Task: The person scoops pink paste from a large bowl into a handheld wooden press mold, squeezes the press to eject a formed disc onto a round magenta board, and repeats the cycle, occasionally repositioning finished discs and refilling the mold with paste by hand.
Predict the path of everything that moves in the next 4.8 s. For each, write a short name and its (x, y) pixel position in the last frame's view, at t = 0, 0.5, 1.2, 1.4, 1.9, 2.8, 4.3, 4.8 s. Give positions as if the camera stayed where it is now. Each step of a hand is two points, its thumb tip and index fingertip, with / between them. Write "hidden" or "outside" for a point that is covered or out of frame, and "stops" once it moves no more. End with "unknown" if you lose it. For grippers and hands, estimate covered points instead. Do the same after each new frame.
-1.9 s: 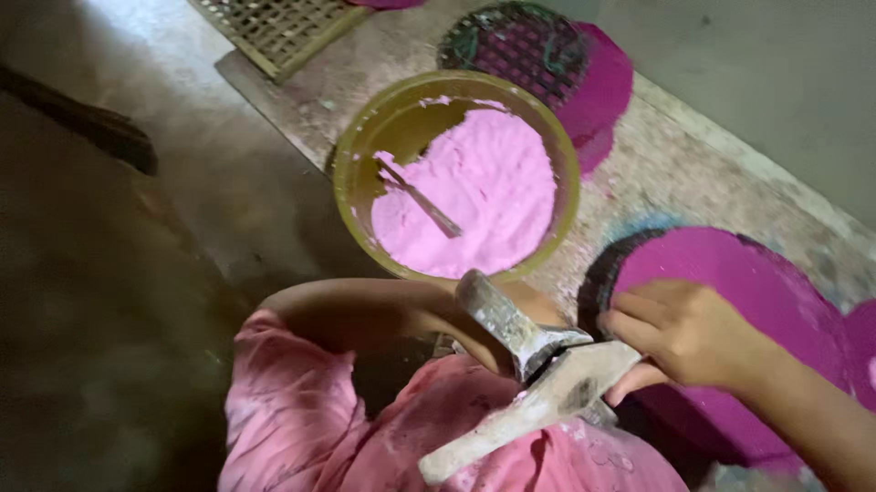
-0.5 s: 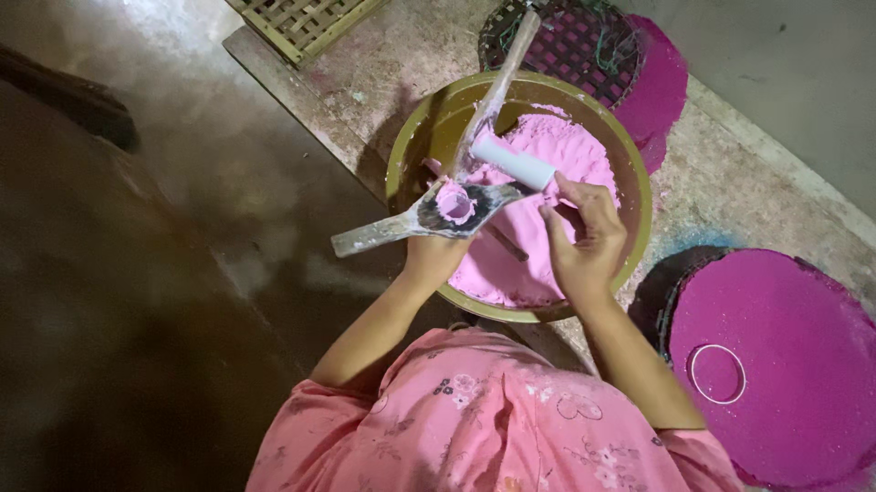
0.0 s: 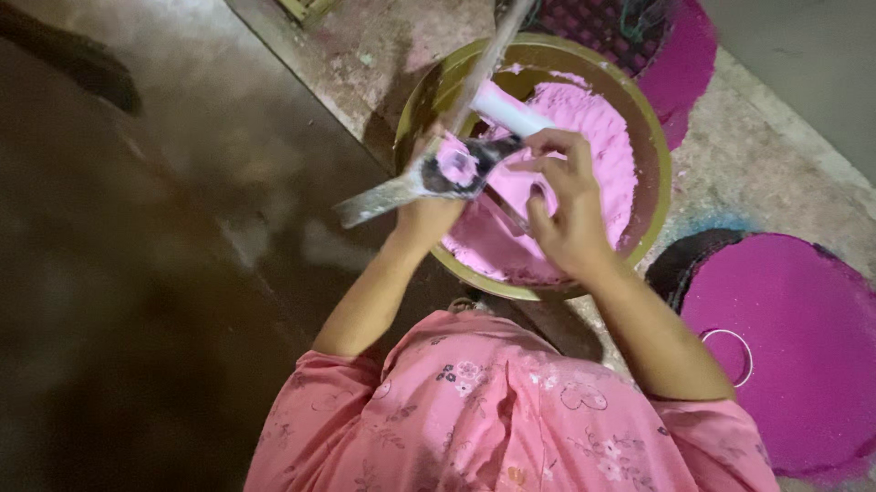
wooden press mold with brass cylinder: (454, 167) (424, 164) (422, 159) (429, 154) (497, 202) (486, 174) (479, 187) (461, 154)
wooden press plunger with white piston: (482, 96) (447, 87) (442, 83) (453, 81) (557, 159) (553, 117) (552, 120) (493, 91)
long flat spatula: (504, 208) (496, 166) (516, 218) (583, 212) (586, 202) (593, 179) (598, 171) (602, 175)
left hand: (472, 168)/(450, 128) (451, 160)/(430, 138) (445, 156)/(432, 142) (452, 144)/(424, 108) (523, 206)/(523, 163) (512, 182)/(504, 146) (496, 186)/(495, 119) (497, 163)/(480, 121)
right hand: (525, 199)/(505, 172) (531, 170)/(526, 164) (526, 231)/(513, 220) (595, 222)/(575, 210) (555, 227)/(551, 207) (673, 186)/(656, 175) (675, 204)/(653, 188) (629, 204)/(613, 183)

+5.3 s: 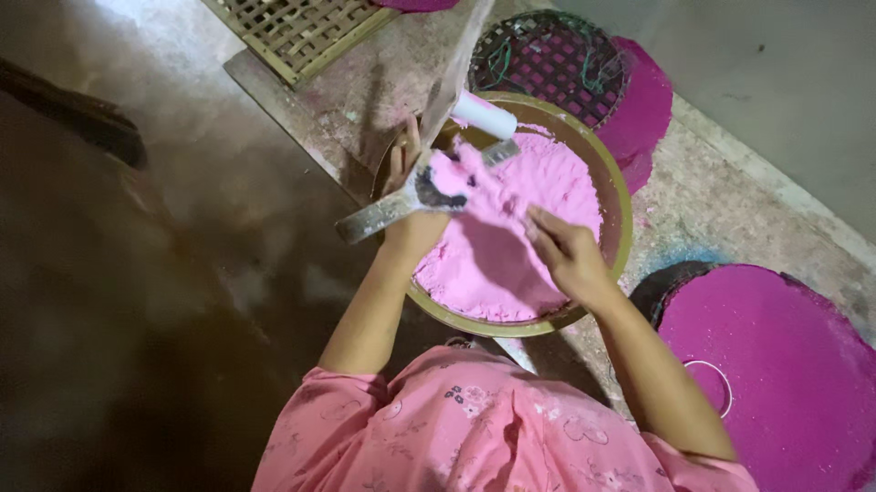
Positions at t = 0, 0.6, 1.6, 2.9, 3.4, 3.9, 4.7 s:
wooden press mold with brass cylinder: (438, 184) (482, 190) (799, 428) (760, 405) (726, 400) (748, 402) outside
wooden press plunger with white piston: (454, 104) (550, 121) outside (813, 435) (777, 420) (797, 421) outside
long flat spatula: (517, 209) hidden (421, 229) stops
thin white ring: (705, 390) (705, 390) (705, 390) (705, 390) (705, 390) (705, 390) (707, 415)
left hand: (459, 181)/(444, 139) (498, 225)/(509, 226) (801, 491)/(842, 450) (733, 303)/(756, 314) (721, 298)/(734, 308) (735, 295)/(754, 305) (678, 443)/(734, 374)
right hand: (527, 235)/(522, 210) (607, 201)/(616, 141) outside (848, 479)/outside (812, 471)/outside (820, 464)/outside outside

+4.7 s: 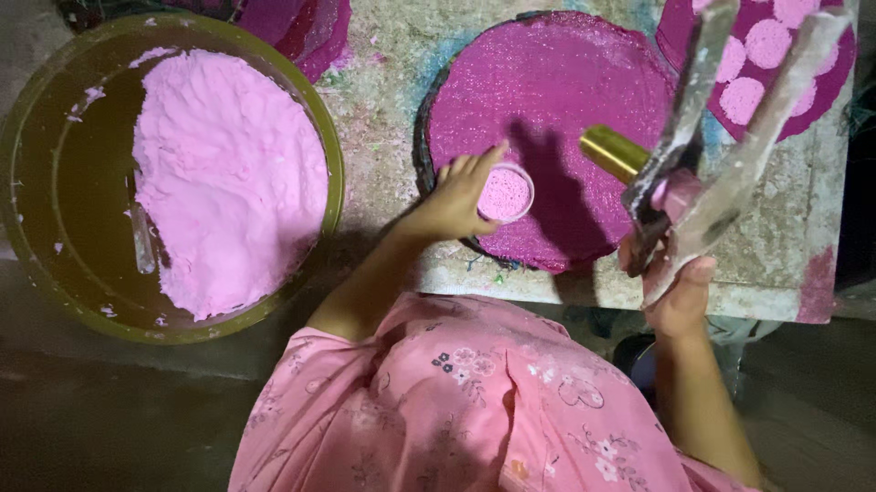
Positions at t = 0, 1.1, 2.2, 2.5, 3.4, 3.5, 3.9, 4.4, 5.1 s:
wooden press mold with brass cylinder: (654, 184) (633, 189) (478, 168) (455, 154) (458, 145) (453, 137) (623, 166) (609, 196) (334, 369)
wooden press plunger with white piston: (719, 198) (685, 205) (520, 159) (496, 150) (500, 142) (504, 145) (666, 165) (649, 191) (374, 398)
thin white ring: (504, 193) (492, 187) (486, 192) (486, 192) (486, 192) (486, 192) (490, 192) (470, 95) (470, 95)
left hand: (497, 234)/(501, 139) (487, 224)/(491, 215) (398, 90)/(429, 110) (367, 67)/(403, 93) (372, 62)/(412, 80) (376, 68)/(415, 64) (489, 228)/(494, 146) (537, 205)/(557, 90) (335, 333)/(346, 327)
right hand: (712, 269)/(658, 207) (689, 274)/(626, 241) (546, 177)/(577, 205) (521, 174)/(541, 176) (531, 164)/(546, 165) (533, 170)/(543, 177) (670, 230)/(625, 225) (639, 258)/(623, 255) (417, 373)/(438, 333)

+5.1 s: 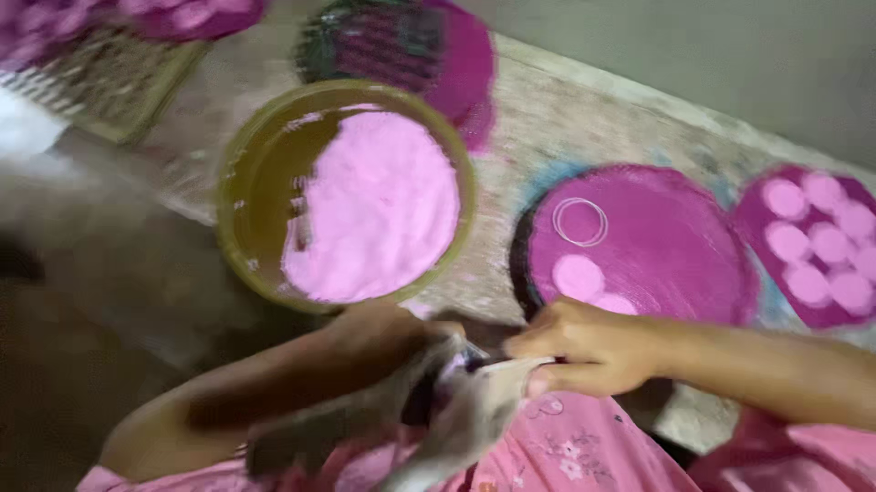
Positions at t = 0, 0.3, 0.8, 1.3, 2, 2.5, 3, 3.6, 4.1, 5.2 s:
wooden press mold with brass cylinder: (431, 383) (255, 257) (215, 213) (229, 211) (254, 208) (264, 211) (303, 221) (273, 188) (314, 221) (316, 218)
wooden press plunger with white piston: (479, 410) (425, 271) (208, 140) (216, 143) (276, 126) (291, 129) (347, 164) (281, 113) (343, 141) (370, 144)
long flat spatula: (301, 225) (301, 225) (275, 177) (279, 173) (377, 182) (326, 169) (327, 202) (388, 214) (373, 199) (375, 187)
left hand: (427, 358)/(433, 358) (304, 277)/(330, 269) (249, 204)/(242, 193) (256, 198)/(241, 187) (283, 202)/(236, 151) (301, 202)/(278, 168) (327, 226)/(325, 217) (301, 193)/(250, 141) (314, 198)/(292, 159) (347, 226)/(335, 205)
right hand: (534, 395)/(544, 376) (472, 241)/(460, 221) (280, 210)/(290, 189) (300, 172)/(273, 166) (402, 179)/(419, 193) (326, 169)/(333, 162) (397, 223)/(364, 197) (398, 228)/(392, 213) (394, 206)/(388, 198) (311, 202)/(309, 188)

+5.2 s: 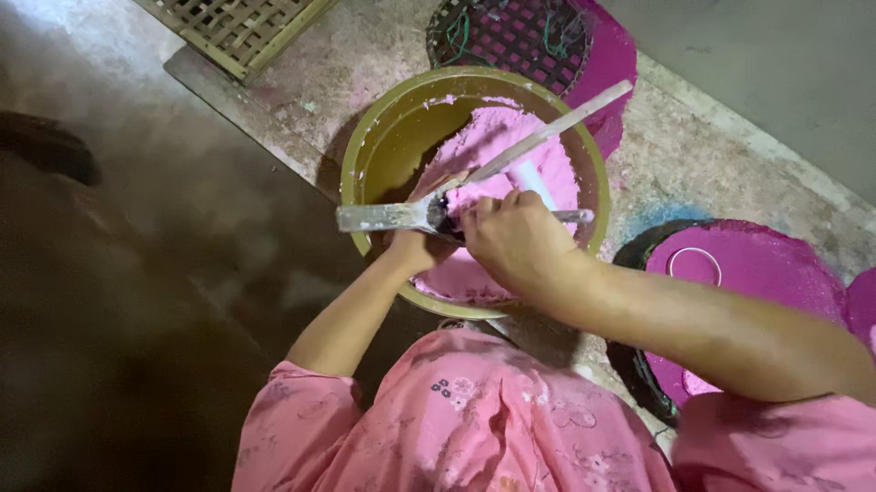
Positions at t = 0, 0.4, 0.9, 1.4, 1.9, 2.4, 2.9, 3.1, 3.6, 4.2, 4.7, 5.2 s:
wooden press mold with brass cylinder: (438, 216) (430, 217) (405, 213) (414, 209) (394, 158) (373, 132) (526, 275) (569, 314) (686, 355) outside outside (836, 444)
wooden press plunger with white piston: (517, 154) (503, 144) (474, 137) (468, 139) (410, 91) (394, 65) (697, 242) (747, 360) (810, 411) outside outside outside
long flat spatula: (554, 216) (488, 202) (540, 188) (522, 210) (457, 231) (482, 222) (469, 214) stops
thin white ring: (694, 272) (694, 272) (694, 272) (694, 272) (694, 272) (694, 272) (694, 272) (694, 272) (694, 272) (694, 272) (673, 354) (675, 362)
round magenta mesh tray: (742, 328) (742, 328) (742, 328) (742, 328) (742, 328) (742, 328) (742, 328) (742, 328) (742, 328) (745, 357) (755, 351) (755, 351)
left hand: (468, 232)/(460, 208) (455, 223)/(442, 155) (433, 215)/(419, 147) (431, 217)/(419, 159) (414, 163)/(382, 110) (397, 139)/(355, 107) (556, 314)/(563, 288) (599, 340)/(602, 310) (716, 402)/(744, 381) (651, 293)/(655, 270) (651, 377)/(686, 314) (750, 375)/(735, 308)
right hand: (491, 219)/(490, 203) (532, 229)/(524, 219) (547, 220)/(518, 196) (476, 226)/(459, 207) (478, 250)/(462, 222) (495, 241)/(480, 219) (727, 246)/(742, 173) (734, 379)/(823, 368) (846, 476)/(833, 365) outside outside outside/(785, 481)

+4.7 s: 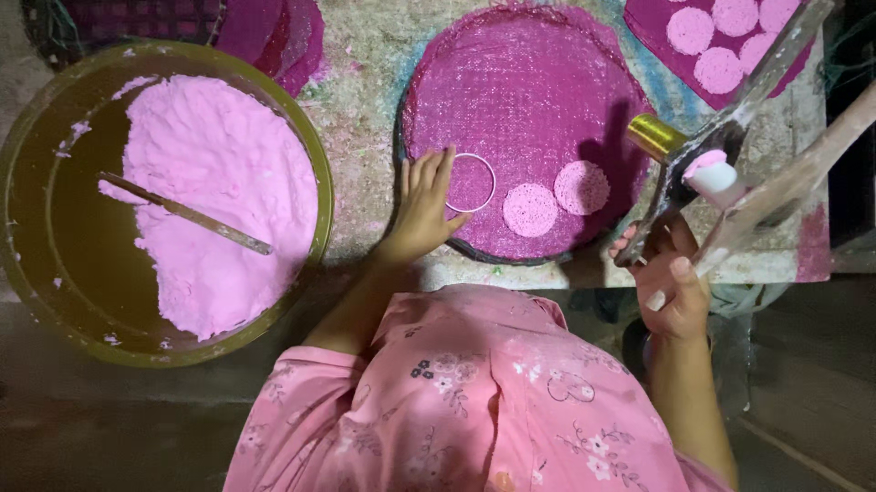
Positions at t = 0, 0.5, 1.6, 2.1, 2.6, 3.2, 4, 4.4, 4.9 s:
wooden press mold with brass cylinder: (691, 161) (589, 178) (462, 165) (434, 160) (452, 157) (538, 132) (513, 127) (418, 104) (435, 97)
wooden press plunger with white piston: (760, 205) (655, 191) (506, 150) (475, 150) (490, 142) (602, 136) (562, 115) (454, 80) (464, 73)
thin white ring: (467, 183) (475, 188) (475, 188) (475, 188) (475, 188) (474, 187) (450, 128) stops
left hand: (469, 214)/(448, 141) (491, 172)/(468, 108) (395, 93)/(403, 97) (360, 80)/(374, 90) (377, 76)/(392, 82) (474, 218)/(460, 152) (432, 68)/(448, 29) (308, 28)/(348, 40) (341, 24)/(368, 39)
right hand: (683, 264)/(660, 210) (641, 265)/(582, 233) (541, 172)/(566, 219) (510, 176)/(530, 213) (527, 167)/(546, 202) (625, 197)/(573, 175) (595, 158)/(560, 190) (493, 92)/(518, 132) (500, 86)/(532, 102)

